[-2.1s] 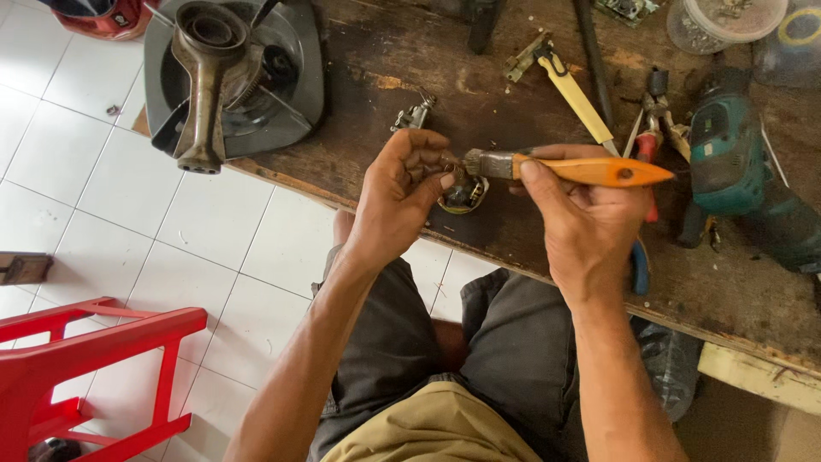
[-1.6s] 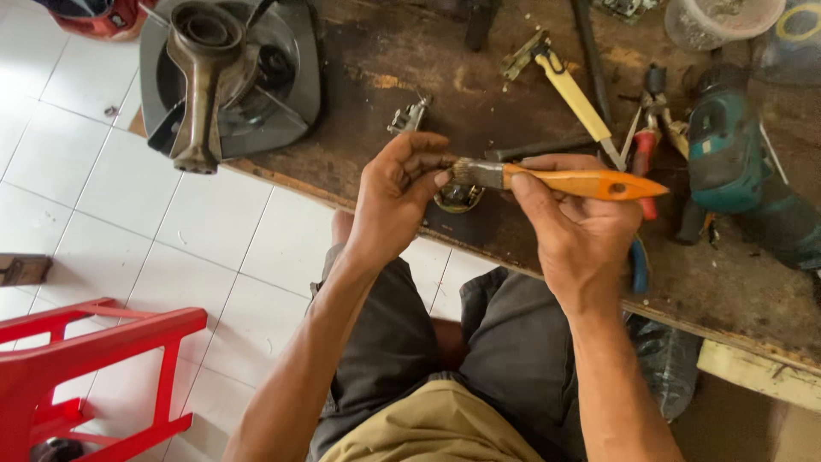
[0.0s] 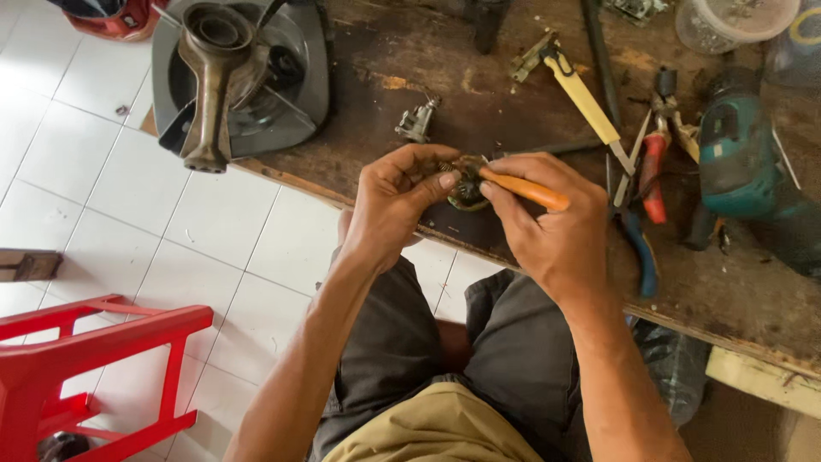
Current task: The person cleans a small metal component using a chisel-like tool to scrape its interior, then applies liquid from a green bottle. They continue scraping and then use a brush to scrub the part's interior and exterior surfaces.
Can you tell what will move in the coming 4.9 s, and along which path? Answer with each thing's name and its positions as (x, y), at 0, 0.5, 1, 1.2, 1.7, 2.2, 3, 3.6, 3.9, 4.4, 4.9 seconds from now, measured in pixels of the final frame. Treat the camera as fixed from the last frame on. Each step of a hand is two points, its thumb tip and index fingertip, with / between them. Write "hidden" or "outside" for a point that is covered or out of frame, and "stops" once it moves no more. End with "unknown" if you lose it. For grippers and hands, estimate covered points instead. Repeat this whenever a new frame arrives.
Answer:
orange-handled paintbrush: (516, 185) (564, 180) (575, 173) (570, 169) (574, 184) (578, 188) (581, 189) (584, 191) (574, 189) stops
small metal coil spring: (455, 171) (458, 171) (467, 178) (466, 180) (468, 182) (465, 179) (472, 175) (468, 180) stops
left hand: (460, 173)/(456, 146) (461, 181)/(464, 151) (465, 191)/(473, 153) (464, 188)/(470, 148) (463, 178)/(477, 160) (465, 182)/(477, 159) (467, 179)/(481, 151) (467, 178)/(481, 158) (465, 179)/(479, 162) stops
right hand: (481, 177)/(482, 169) (512, 179)/(520, 170) (533, 168)/(542, 165) (530, 170)/(535, 165) (538, 175)/(542, 169) (537, 182)/(540, 177) (523, 185)/(530, 167) (533, 181)/(537, 165) (525, 187)/(528, 170) stops

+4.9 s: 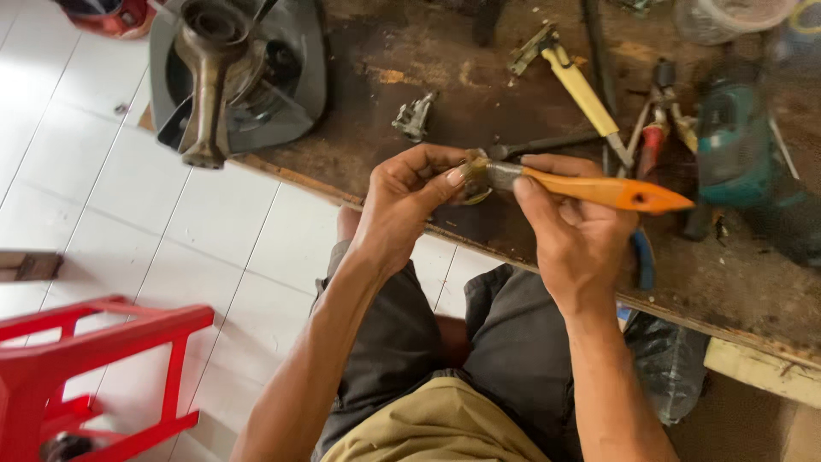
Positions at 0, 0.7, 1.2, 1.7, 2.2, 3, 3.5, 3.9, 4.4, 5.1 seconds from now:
orange-handled paintbrush: (575, 187) (518, 170) (588, 175) (551, 208) (558, 205) (536, 218) (538, 223) (542, 224) (546, 213) (551, 198)
small metal coil spring: (464, 171) (457, 158) (461, 161) (463, 155) (462, 150) (465, 157) (467, 158) (460, 158) stops
left hand: (463, 171)/(472, 159) (447, 160)/(449, 144) (450, 163)/(445, 169) (457, 159)/(456, 161) (450, 152)/(456, 147) (460, 153)/(465, 163) (463, 154)/(469, 168) (452, 146)/(450, 180) (447, 145)/(435, 184) (456, 159)/(462, 162)
right hand: (527, 182)/(532, 166) (490, 177)/(490, 164) (525, 170)/(532, 153) (505, 188)/(509, 172) (510, 189)/(514, 172) (490, 192)/(494, 179) (494, 196)/(498, 182) (499, 196)/(503, 182) (501, 194)/(503, 180) (508, 184)/(511, 167)

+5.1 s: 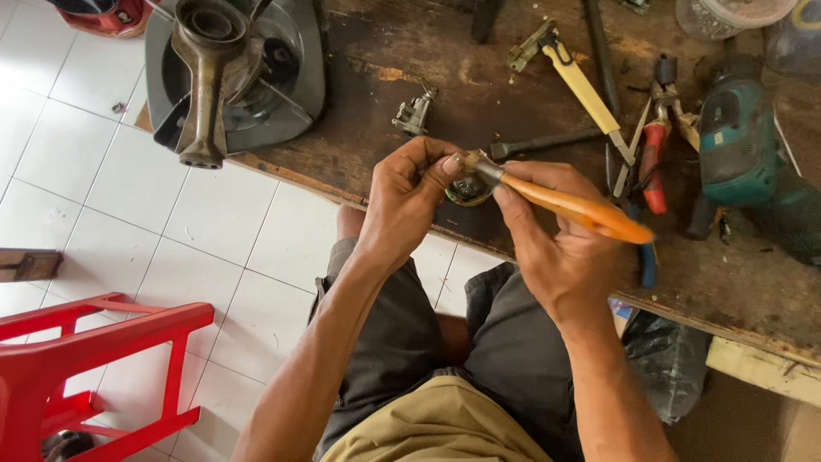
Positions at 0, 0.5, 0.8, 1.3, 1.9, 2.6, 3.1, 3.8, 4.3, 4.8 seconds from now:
orange-handled paintbrush: (554, 199) (524, 173) (506, 171) (562, 197) (571, 179) (565, 178) (571, 170) (564, 167) stops
small metal coil spring: (459, 160) (445, 153) (437, 153) (449, 156) (463, 152) (462, 176) (459, 176) (476, 179) hidden hidden
left hand: (459, 160)/(464, 163) (437, 149)/(453, 141) (428, 146)/(442, 135) (444, 157)/(458, 140) (462, 163)/(467, 148) (465, 182)/(469, 163) (464, 183)/(469, 161) (484, 183)/(487, 161) (455, 184)/(464, 163) (471, 200)/(463, 158)
right hand: (510, 185)/(514, 168) (489, 175)/(491, 162) (461, 178)/(468, 167) (498, 186)/(504, 165) (518, 173)/(522, 157) (566, 168)/(546, 179) (578, 162)/(563, 174) (499, 177)/(501, 161) outside unknown

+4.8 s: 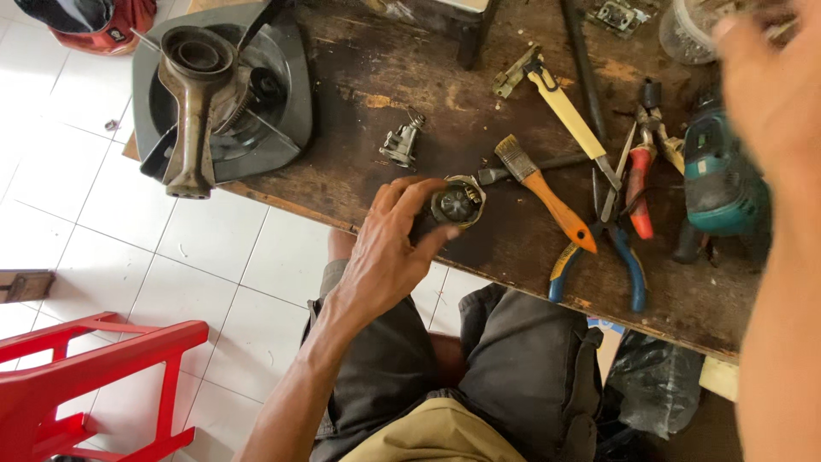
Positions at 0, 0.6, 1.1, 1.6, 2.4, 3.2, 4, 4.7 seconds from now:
orange-handled paintbrush: (545, 194) (538, 183) (549, 195) (550, 187) (591, 219) (543, 236) (527, 224) (560, 212)
small round cleaning cup: (457, 203) (463, 207) (476, 206) (475, 214) stops
left hand: (454, 226)/(445, 184) (459, 215)/(466, 195) (475, 207)/(462, 197) (480, 243)/(458, 218) (467, 223)/(473, 212) (450, 230)/(472, 210) (464, 223)/(464, 215) (450, 237)/(452, 222)

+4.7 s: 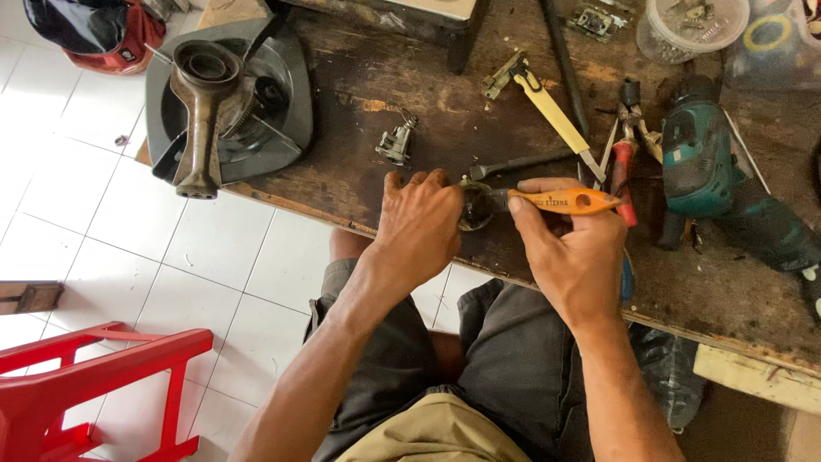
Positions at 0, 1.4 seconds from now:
orange-handled paintbrush: (545, 201) (565, 198)
left hand: (446, 233)/(448, 218) (449, 186)/(451, 169)

